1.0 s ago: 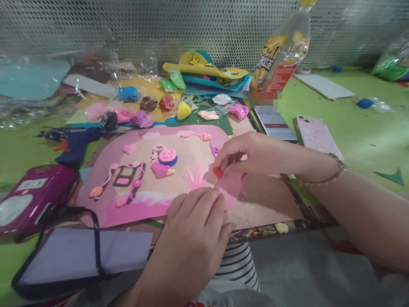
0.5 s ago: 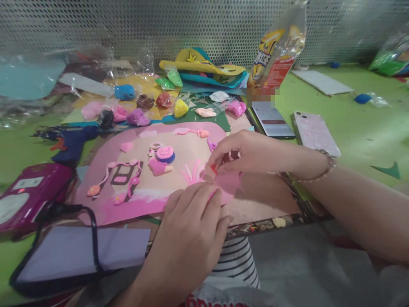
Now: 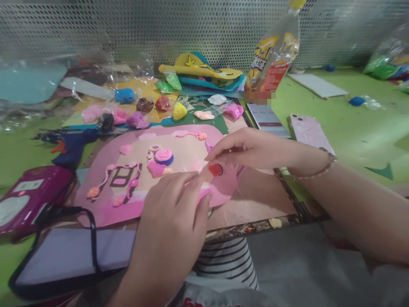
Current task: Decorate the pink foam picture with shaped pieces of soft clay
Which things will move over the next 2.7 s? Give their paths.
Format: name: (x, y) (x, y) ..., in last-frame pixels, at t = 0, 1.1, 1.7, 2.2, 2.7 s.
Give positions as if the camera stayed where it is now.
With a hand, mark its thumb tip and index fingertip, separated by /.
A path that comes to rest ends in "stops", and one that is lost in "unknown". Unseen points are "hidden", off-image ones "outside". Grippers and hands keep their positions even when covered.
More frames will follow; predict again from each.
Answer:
left hand: (203, 196)/(206, 178) (212, 179)/(212, 184) (209, 181)/(212, 185) (209, 181)/(211, 185) (207, 178)/(208, 180)
right hand: (222, 158)/(209, 165) (224, 168)/(226, 170) (225, 166)/(227, 169) (223, 168)/(226, 169) (218, 164)/(228, 168)

